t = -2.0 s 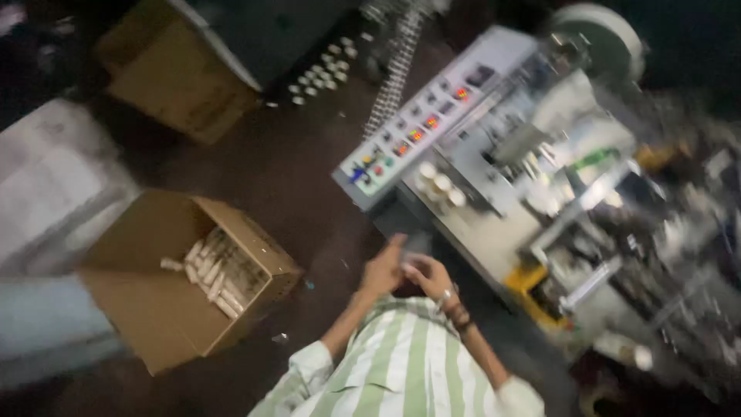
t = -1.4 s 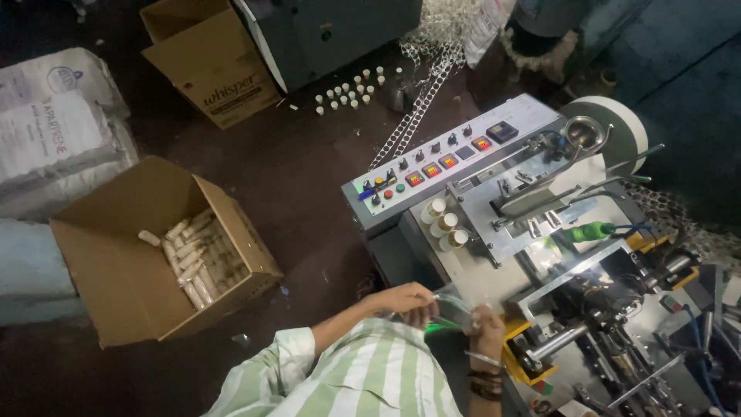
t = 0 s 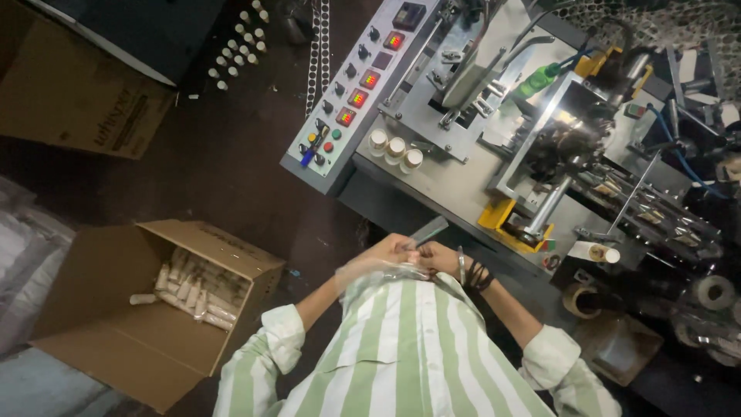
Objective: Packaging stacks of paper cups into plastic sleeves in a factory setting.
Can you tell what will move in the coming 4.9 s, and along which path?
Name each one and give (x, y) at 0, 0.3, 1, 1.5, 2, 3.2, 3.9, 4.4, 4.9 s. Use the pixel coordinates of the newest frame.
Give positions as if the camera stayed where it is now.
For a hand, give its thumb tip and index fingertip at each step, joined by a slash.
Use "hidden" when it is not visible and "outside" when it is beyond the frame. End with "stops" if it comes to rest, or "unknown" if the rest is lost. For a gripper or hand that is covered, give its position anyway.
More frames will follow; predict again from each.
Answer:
short paper cup stack: (411, 160) (411, 160) (384, 232) (384, 263) (293, 292) hidden hidden hidden hidden
clear plastic sleeve: (376, 270) (407, 205) (384, 234) (394, 257) (295, 296) hidden hidden hidden hidden
clear plastic sleeve: (430, 229) (380, 181) (380, 198) (394, 215) hidden (376, 275) (439, 249) hidden hidden
printed paper cup stack: (595, 253) (595, 253) (595, 253) (595, 253) (595, 253) (568, 297) (490, 271) (451, 249) (412, 231)
left hand: (416, 255)/(410, 259) (403, 195)/(407, 195) (401, 217)/(403, 215) (396, 239)/(401, 242) (298, 291)/(311, 287) (389, 271)/(385, 267) (458, 280)/(451, 254) (484, 230)/(476, 181) (414, 254)/(409, 206)
right hand: (410, 261)/(416, 270) (427, 185)/(423, 182) (400, 205)/(396, 214) (435, 217)/(420, 214) (469, 272)/(474, 256) (558, 294)/(579, 301) (474, 284)/(480, 268) (440, 309)/(428, 277) (437, 192)/(432, 185)

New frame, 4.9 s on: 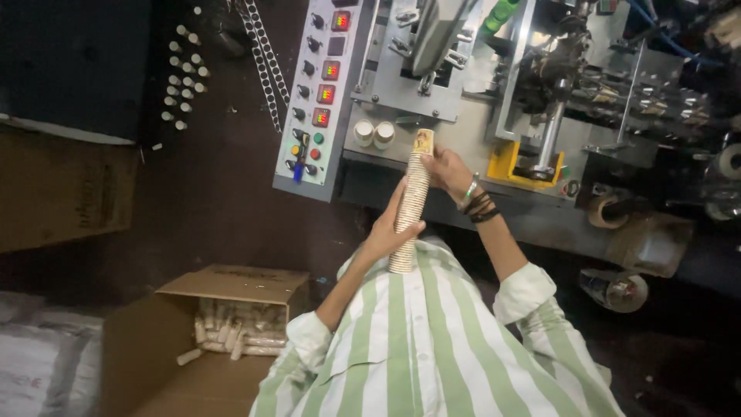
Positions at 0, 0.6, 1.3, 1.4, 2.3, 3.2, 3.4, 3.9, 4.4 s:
clear plastic sleeve: hidden (363, 177) (371, 182) (371, 182) (374, 193) (345, 194) (350, 191) (359, 190) (384, 181)
printed paper cup stack: (412, 203) (370, 214) (378, 215) (376, 217) (407, 199) (358, 210) (362, 208) (374, 204) (391, 211)
short paper cup stack: hidden (418, 142) (397, 141) stops
short paper cup stack: hidden hidden hidden hidden hidden (428, 148) (422, 149) (423, 148) (412, 151)
left hand: (421, 225)/(400, 179) (377, 223)/(369, 192) (380, 225)/(376, 193) (380, 226)/(376, 194) (373, 215)/(382, 211) (348, 204)/(356, 205) (352, 203)/(361, 203) (365, 205)/(371, 195) (376, 198)/(399, 199)
right hand: (425, 155)/(418, 150) (404, 151)/(423, 140) (405, 173)/(406, 157) (414, 155)/(424, 135) (427, 180)/(431, 172) (417, 154)/(438, 137) (423, 149)/(437, 132) (428, 153)/(445, 129) (385, 217)/(404, 181)

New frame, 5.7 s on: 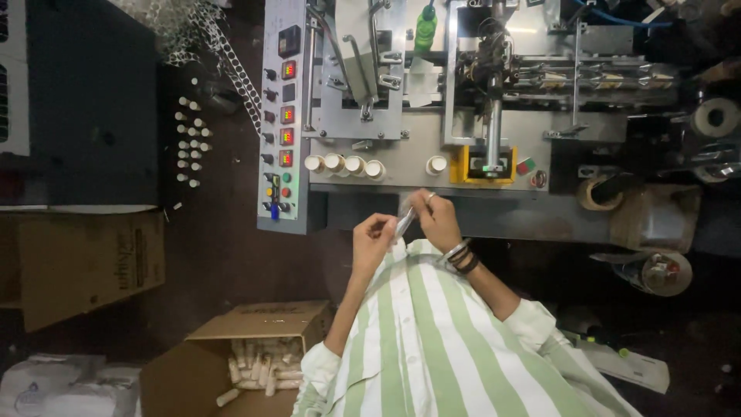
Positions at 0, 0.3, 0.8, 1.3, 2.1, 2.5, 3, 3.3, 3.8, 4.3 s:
clear plastic sleeve: (404, 220) (400, 222) (394, 216) (374, 225) (376, 223) (377, 242) (389, 185) (385, 186) (369, 214) (360, 255)
short paper cup stack: (373, 169) (373, 169) (373, 169) (373, 169) (373, 169) (373, 169) (373, 169) (382, 176) (374, 210) (352, 260)
left hand: (395, 223)/(397, 223) (404, 224)/(400, 209) (383, 220)/(388, 225) (368, 213)/(380, 210) (362, 213)/(368, 216) (383, 229)/(382, 234) (372, 184)/(376, 181) (371, 185)/(373, 182) (377, 202)/(383, 203) (368, 235)/(375, 233)
right hand: (415, 197)/(412, 205) (409, 202)/(409, 204) (393, 209)/(399, 214) (383, 204)/(377, 206) (387, 205)/(389, 206) (382, 227)/(386, 238) (376, 169)/(377, 158) (387, 167)/(390, 163) (387, 190)/(393, 192) (375, 224)/(373, 237)

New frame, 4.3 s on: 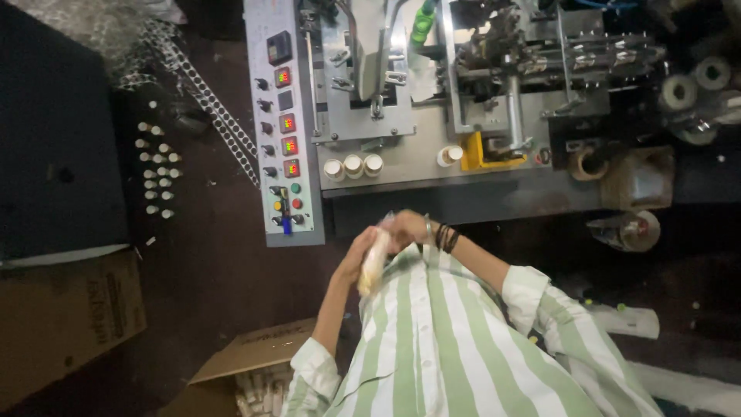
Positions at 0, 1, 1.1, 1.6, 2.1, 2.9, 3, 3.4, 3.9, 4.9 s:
printed paper cup stack: hidden hidden hidden outside (527, 180) (461, 193) (443, 194) (365, 229) (335, 229) (392, 195)
short paper cup stack: hidden hidden hidden hidden hidden hidden hidden (393, 152) (368, 153) (374, 150)
left hand: (381, 236)/(387, 232) (330, 320)/(322, 316) (350, 279)/(341, 278) (385, 242)/(374, 239) (482, 142)/(484, 101) (460, 220)/(446, 196) (443, 219)/(432, 198) (363, 230)/(357, 215) (332, 230)/(328, 217) (368, 211)/(383, 212)
right hand: (385, 224)/(383, 238) (655, 143)/(658, 145) outside outside (558, 216)/(530, 180) (461, 183)/(450, 170) (442, 196)/(434, 180) (382, 170)/(399, 150) (373, 167)/(375, 143) (385, 210)/(398, 191)

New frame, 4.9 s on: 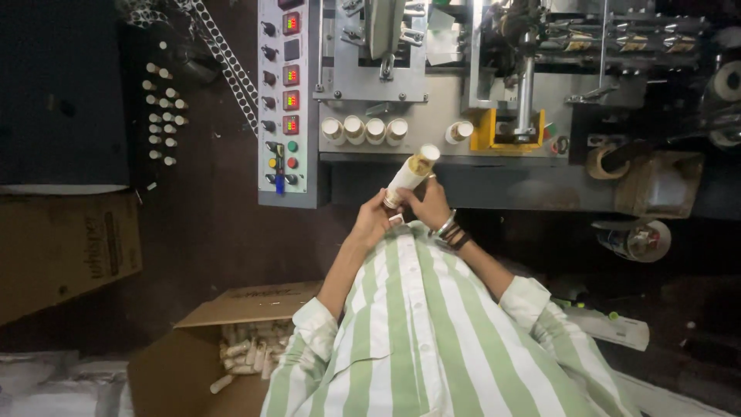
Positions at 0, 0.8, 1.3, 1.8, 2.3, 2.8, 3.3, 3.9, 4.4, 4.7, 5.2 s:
printed paper cup stack: (410, 176) (389, 186) (391, 183) (398, 185) hidden hidden hidden hidden hidden hidden hidden
bunch of clear plastic sleeves: hidden hidden hidden hidden hidden hidden (632, 179) (621, 187) stops
left hand: (383, 189)/(398, 192) (374, 187)/(388, 183) (377, 181)/(395, 181) (383, 184)/(401, 181) (409, 182)/(426, 180) (407, 190)/(419, 188) (429, 194)/(431, 191) (440, 195)/(438, 190) (452, 195)/(451, 190) stops
right hand: (401, 191)/(417, 173) (419, 155)/(439, 130) (423, 130)/(446, 100) (419, 165)/(443, 140) (456, 136)/(474, 120) (490, 199)/(489, 193) (624, 185)/(637, 186) (605, 196)/(610, 198) (619, 207)/(623, 208) (608, 194)/(616, 200) (625, 202)/(628, 200)

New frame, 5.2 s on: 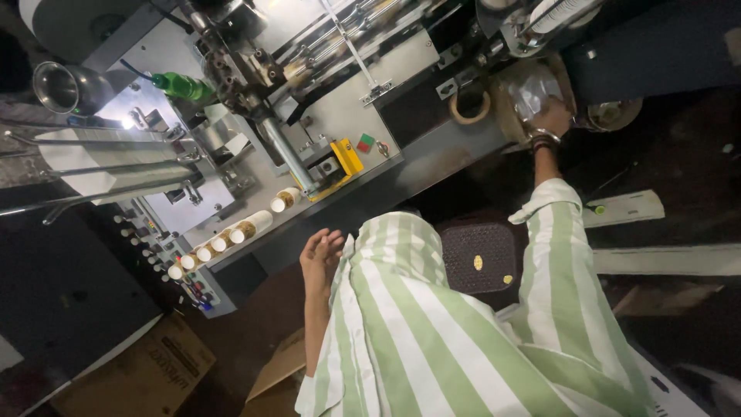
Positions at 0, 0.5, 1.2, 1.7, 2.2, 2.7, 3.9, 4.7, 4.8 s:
short paper cup stack: (250, 227) (250, 227) (250, 227) (250, 227) (250, 227) (250, 227) (250, 227) (277, 215) (287, 217)
bunch of clear plastic sleeves: (535, 95) (530, 92) (332, 196) (290, 224) (270, 295) (286, 264) (273, 306) (284, 241) (291, 234)
left hand: (325, 239)/(327, 231) (336, 227)/(335, 219) (316, 218)/(320, 218) (298, 249)/(304, 248) (283, 296)/(284, 276) (291, 269)/(301, 261) (268, 269)/(274, 267) (283, 220)/(281, 217) (294, 218)/(294, 215)
right hand: (546, 101)/(548, 97) (543, 109)/(546, 100) (325, 193)/(324, 177) (293, 220)/(296, 210) (282, 258)/(267, 257) (277, 241)/(275, 239) (281, 273)/(293, 276) (264, 205)/(269, 199) (273, 208)/(279, 201)

